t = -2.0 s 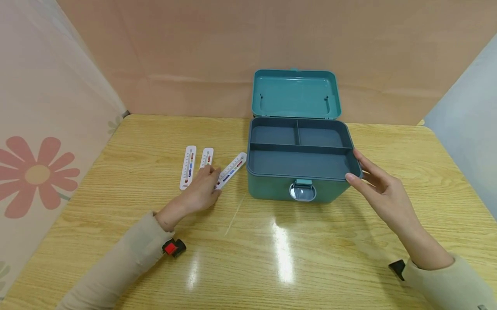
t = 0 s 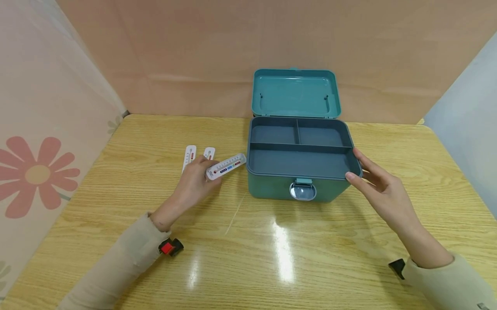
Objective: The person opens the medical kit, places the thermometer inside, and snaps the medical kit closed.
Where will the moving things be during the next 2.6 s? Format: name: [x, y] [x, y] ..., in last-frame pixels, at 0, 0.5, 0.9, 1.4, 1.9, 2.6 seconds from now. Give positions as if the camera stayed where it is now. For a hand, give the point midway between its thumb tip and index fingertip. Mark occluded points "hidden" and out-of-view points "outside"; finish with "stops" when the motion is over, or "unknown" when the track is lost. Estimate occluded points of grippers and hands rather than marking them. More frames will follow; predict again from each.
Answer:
white thermometer: [227, 166] [226, 164] [224, 160] [219, 151] [215, 143] [213, 137]
left hand: [222, 172] [222, 169] [220, 165] [216, 157] [211, 149] [209, 145]

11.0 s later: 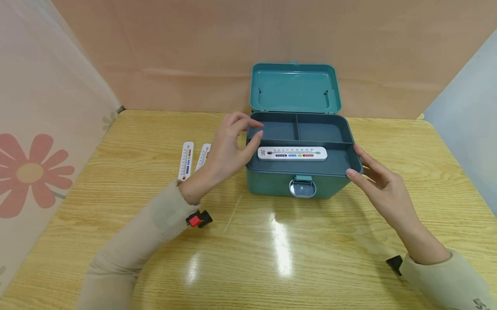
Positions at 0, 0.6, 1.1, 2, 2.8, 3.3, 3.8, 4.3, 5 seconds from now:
left hand: [265, 131] [241, 134] [227, 144] [219, 151] [216, 157] [215, 160] [213, 162] [212, 165] [207, 169]

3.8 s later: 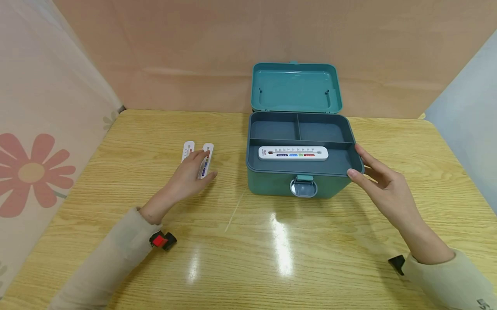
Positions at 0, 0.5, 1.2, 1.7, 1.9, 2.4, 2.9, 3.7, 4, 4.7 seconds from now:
white thermometer: [205, 163] [205, 163] [205, 163] [204, 164] [204, 164] [206, 165] [210, 165] [215, 169] stops
left hand: [214, 162] [213, 164] [207, 169] [204, 174] stops

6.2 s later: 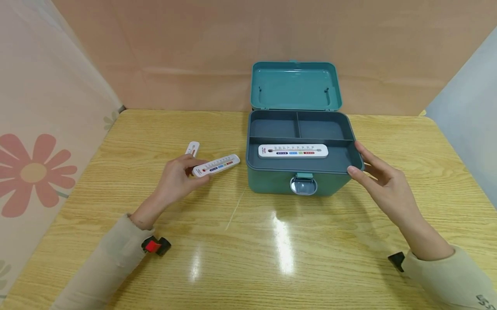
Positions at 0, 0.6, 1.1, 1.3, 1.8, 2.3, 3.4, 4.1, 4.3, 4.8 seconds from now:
white thermometer: [217, 165] [218, 164] [216, 158] [214, 153] [209, 144] [207, 140] [210, 131] [223, 129] [227, 128] [239, 129]
left hand: [211, 172] [211, 171] [208, 164] [206, 159] [201, 150] [198, 146] [200, 139] [212, 137] [216, 136] [228, 137]

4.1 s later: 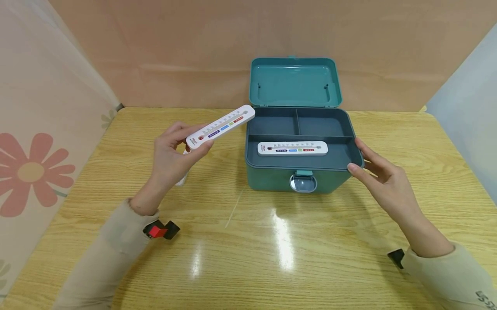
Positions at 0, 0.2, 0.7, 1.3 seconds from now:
white thermometer: [221, 127] [225, 126] [237, 127] [248, 129]
left hand: [211, 135] [215, 134] [227, 135] [238, 137]

